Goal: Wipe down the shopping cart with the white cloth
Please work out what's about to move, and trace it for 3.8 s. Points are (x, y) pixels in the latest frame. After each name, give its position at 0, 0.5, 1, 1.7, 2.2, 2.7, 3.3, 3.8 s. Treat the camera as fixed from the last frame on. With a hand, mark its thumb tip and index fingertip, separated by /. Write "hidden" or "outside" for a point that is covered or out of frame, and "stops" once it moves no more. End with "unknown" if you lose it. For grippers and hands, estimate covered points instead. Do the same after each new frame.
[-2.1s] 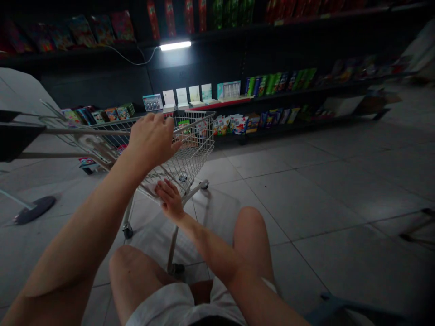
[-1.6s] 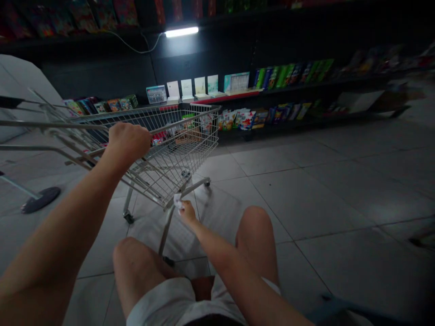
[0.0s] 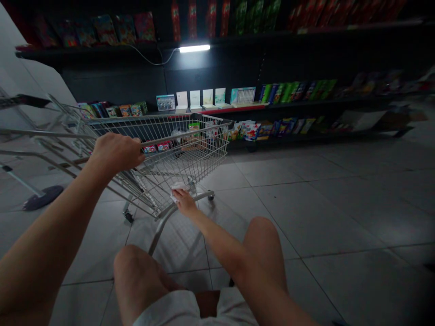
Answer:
metal wire shopping cart: (156, 167) (154, 169) (146, 172) (146, 172) (146, 171) (148, 170) (143, 172) (138, 173)
white cloth: (177, 190) (162, 144) (148, 147) (169, 185) (184, 196) (188, 183) (183, 173) (180, 139)
left hand: (143, 154)/(133, 150) (136, 153)/(124, 153) (124, 156)/(111, 154) (133, 152)/(129, 151) (136, 150)/(131, 148) (141, 150)/(135, 149) (137, 150)/(130, 149) (131, 156)/(121, 159)
right hand: (178, 199)/(171, 189) (165, 149)/(157, 140) (156, 159)/(141, 147) (163, 196)/(160, 198) (187, 201)/(187, 205) (188, 167)/(188, 167) (184, 185)/(178, 181) (173, 130)/(173, 132)

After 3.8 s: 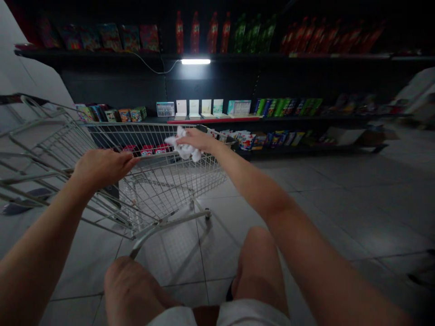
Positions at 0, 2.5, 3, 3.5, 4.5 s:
metal wire shopping cart: (141, 179) (120, 186) (133, 182) (143, 178) (155, 174)
white cloth: (185, 147) hidden (144, 157) (214, 154) (233, 178)
left hand: (137, 162)/(125, 164) (127, 169)/(107, 155) unknown

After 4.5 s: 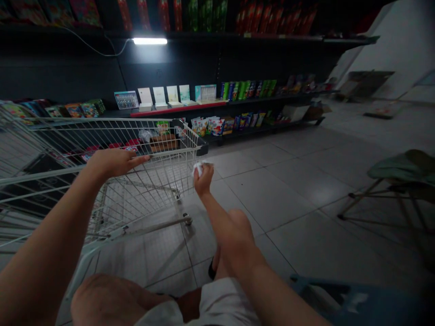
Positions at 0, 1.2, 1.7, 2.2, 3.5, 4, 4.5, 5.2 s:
metal wire shopping cart: (105, 181) hidden (104, 184) (98, 186) (72, 197) (47, 208) (59, 205) (82, 191)
white cloth: (198, 168) (205, 163) (198, 197) (191, 214) (176, 170) (144, 203) (159, 207) (168, 217)
right hand: (198, 168)/(201, 165) (209, 158)/(208, 155) (198, 189)/(198, 187) (187, 202)/(188, 194) (162, 176)/(167, 182) (116, 195)/(120, 199) (141, 234)/(140, 233) (160, 223)/(156, 213)

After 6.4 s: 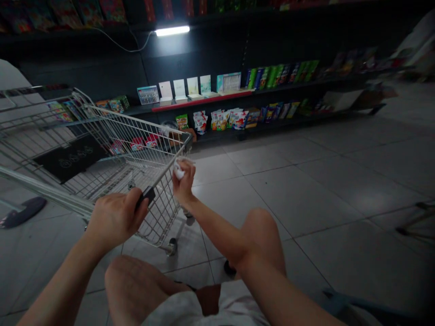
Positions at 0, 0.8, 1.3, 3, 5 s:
white cloth: (179, 171) (180, 193) (180, 204) hidden (151, 160)
left hand: (146, 201)/(136, 207) (146, 198)/(137, 202) (152, 193)/(141, 196) (148, 205)/(139, 208) unknown

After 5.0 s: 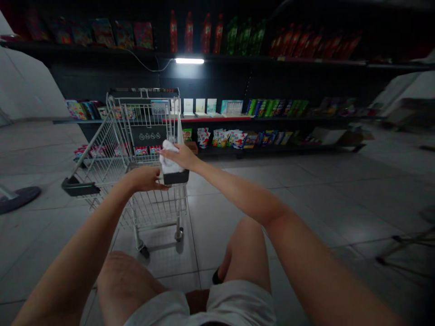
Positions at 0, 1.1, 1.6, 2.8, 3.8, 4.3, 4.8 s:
white cloth: (169, 158) (165, 192) (180, 200) (221, 233) (227, 236) (235, 240) (233, 238)
right hand: (158, 154)/(165, 159) (175, 210)/(170, 217) (186, 211)/(180, 213) (241, 222)/(246, 215) unknown

